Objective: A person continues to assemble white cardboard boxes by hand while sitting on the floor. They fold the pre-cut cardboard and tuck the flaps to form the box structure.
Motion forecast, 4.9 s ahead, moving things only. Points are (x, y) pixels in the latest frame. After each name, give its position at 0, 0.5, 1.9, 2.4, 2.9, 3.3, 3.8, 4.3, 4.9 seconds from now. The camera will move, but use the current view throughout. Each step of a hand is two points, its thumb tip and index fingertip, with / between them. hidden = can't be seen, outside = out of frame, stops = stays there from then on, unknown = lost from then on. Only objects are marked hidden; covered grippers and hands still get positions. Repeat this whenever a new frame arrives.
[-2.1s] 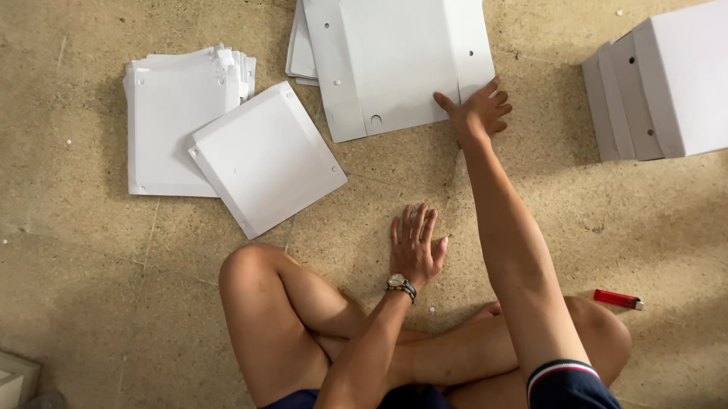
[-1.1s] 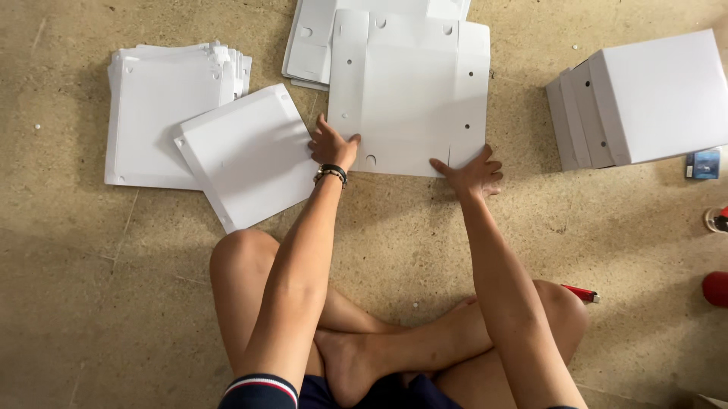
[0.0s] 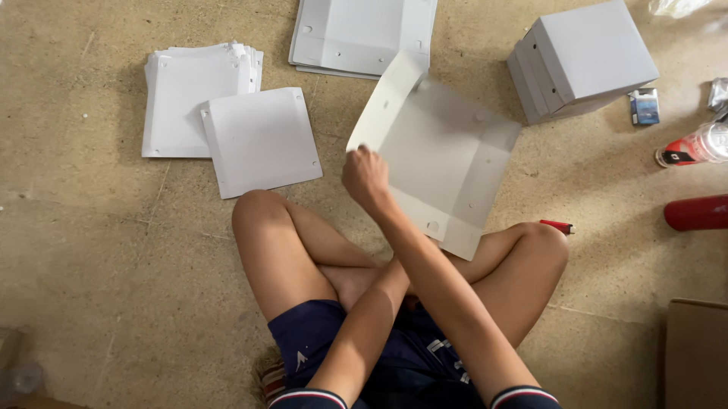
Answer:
white cardboard box blank: (435, 157) (414, 160) (395, 141) (401, 141) stops
left hand: (448, 234)/(444, 217) (359, 227)/(360, 207) (397, 193)/(383, 195) (382, 199)/(385, 196) (385, 188)/(384, 190) (390, 193)/(389, 196) (391, 193)/(390, 195) (393, 195)/(391, 194) (392, 200)/(393, 197)
right hand: (352, 169)/(351, 166) (406, 240)/(407, 203) (410, 199)/(446, 181) (391, 214)/(396, 216) (390, 212)/(398, 205) (394, 209)/(402, 204) (396, 207)/(404, 204) (396, 207)/(405, 205) (397, 200)/(411, 204)

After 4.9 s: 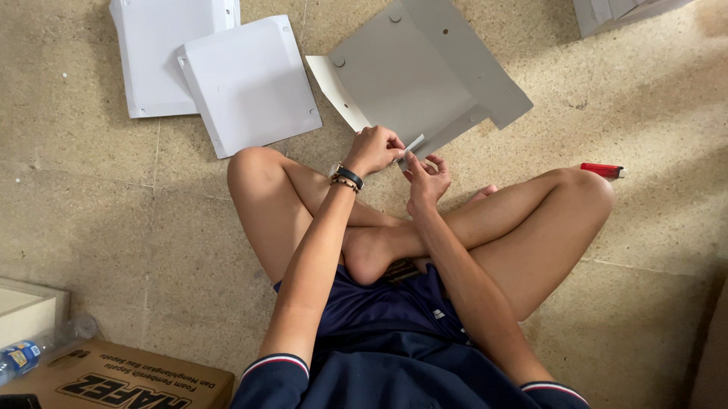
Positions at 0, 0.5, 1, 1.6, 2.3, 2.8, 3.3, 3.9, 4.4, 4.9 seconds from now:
white cardboard box blank: (412, 81) (411, 81) (409, 78) (409, 79) (403, 76) (396, 75) (381, 83) (379, 97) (362, 102) (351, 107)
left hand: (403, 153)/(403, 150) (404, 150)/(406, 150) (402, 145)/(402, 146) (407, 149)/(409, 147) (402, 162)/(398, 150) (380, 157)/(382, 154) (351, 157)/(360, 159) (396, 171)/(417, 167) (426, 146)/(421, 144) (395, 150)/(402, 144)
right hand: (409, 153)/(426, 155) (413, 152)/(428, 154) (413, 149)/(428, 153) (413, 148)/(426, 153) (416, 155)/(419, 149) (453, 146)/(456, 139) (461, 142)/(475, 142) (470, 136)/(472, 139) (436, 130)/(427, 146) (425, 152)/(437, 148)

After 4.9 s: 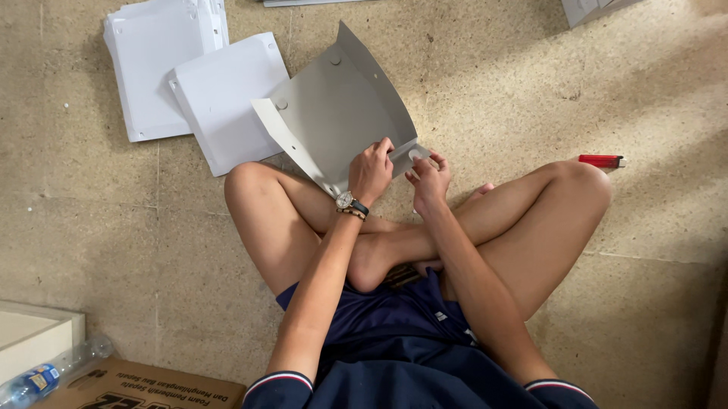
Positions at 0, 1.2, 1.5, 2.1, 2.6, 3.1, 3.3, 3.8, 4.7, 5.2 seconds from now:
white cardboard box blank: (338, 119) (340, 119) (343, 117) (343, 119) (340, 118) (337, 115) (343, 110) (377, 101) (372, 90) (382, 100)
left hand: (385, 159)/(392, 151) (402, 157)/(416, 143) (405, 156)/(415, 149) (406, 153)/(413, 150) (406, 150)/(409, 144) (417, 154)/(421, 130) (417, 155)/(422, 141) (406, 168)/(410, 171) (408, 176)/(403, 151) (395, 175)/(386, 175)
right hand: (415, 157)/(428, 153) (416, 151)/(430, 152) (418, 149)/(432, 151) (415, 147)/(430, 149) (413, 147)/(428, 146) (422, 144)/(427, 140) (428, 146)/(425, 144) (463, 139)/(466, 135) (434, 147)/(440, 145) (413, 160)/(418, 161)

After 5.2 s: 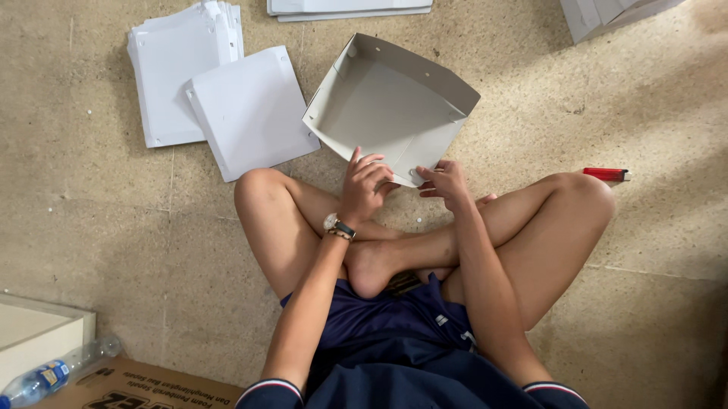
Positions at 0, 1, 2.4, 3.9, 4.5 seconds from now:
white cardboard box blank: (389, 110) (389, 101) (384, 96) (387, 93) (380, 94)
left hand: (400, 183)/(391, 182) (406, 153)/(398, 152) (406, 158)/(406, 146) (402, 150)/(409, 145) (416, 162)/(407, 148)
right hand: (418, 168)/(423, 170) (419, 161)/(425, 157) (413, 152)/(427, 152) (416, 151)/(426, 151) (421, 145)/(415, 148)

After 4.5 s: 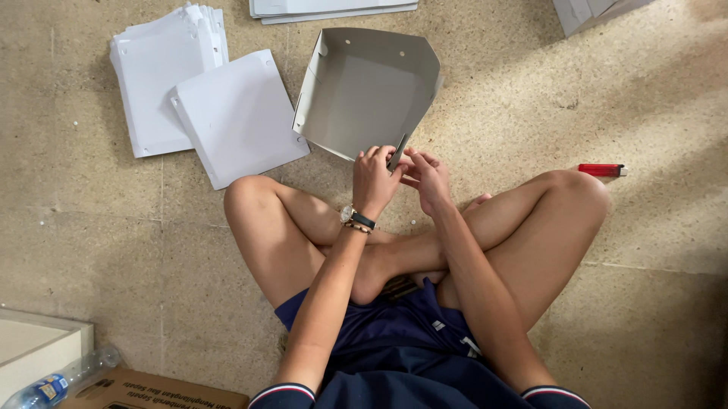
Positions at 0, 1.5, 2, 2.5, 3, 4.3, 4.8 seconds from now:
white cardboard box blank: (365, 98) (375, 107) (374, 117) (376, 115) (363, 112) stops
left hand: (405, 167)/(396, 152) (357, 177)/(359, 181) (354, 178)/(355, 180) (425, 157)/(427, 153) (403, 157)/(407, 156) (411, 150)/(413, 148) (408, 150)/(418, 144)
right hand: (409, 149)/(404, 152) (378, 189)/(365, 172) (446, 155)/(440, 142) (432, 163)/(445, 157) (422, 164)/(437, 157) (424, 154)/(439, 162) (420, 153)/(438, 153)

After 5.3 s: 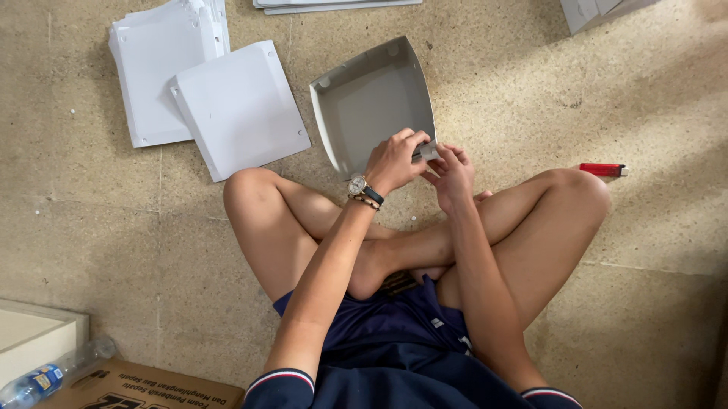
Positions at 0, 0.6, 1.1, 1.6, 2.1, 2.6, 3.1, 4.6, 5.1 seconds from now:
white cardboard box blank: (373, 109) (371, 115) (370, 115) (370, 116) (369, 115) (370, 113) (370, 116) (402, 127) (428, 112)
left hand: (424, 159)/(428, 146) (421, 168)/(426, 152) (420, 165)/(425, 152) (423, 166)/(429, 159) (402, 176)/(408, 168) (395, 178)/(394, 167) (396, 177)/(393, 174) (383, 178)/(358, 143) (374, 151)/(361, 139)
right hand: (438, 147)/(446, 148) (428, 163)/(440, 150) (428, 159)/(442, 147) (432, 160)/(444, 149) (420, 188)/(416, 150) (405, 183)/(404, 169) (403, 179)/(403, 177) (448, 144)/(484, 124) (474, 155)/(483, 130)

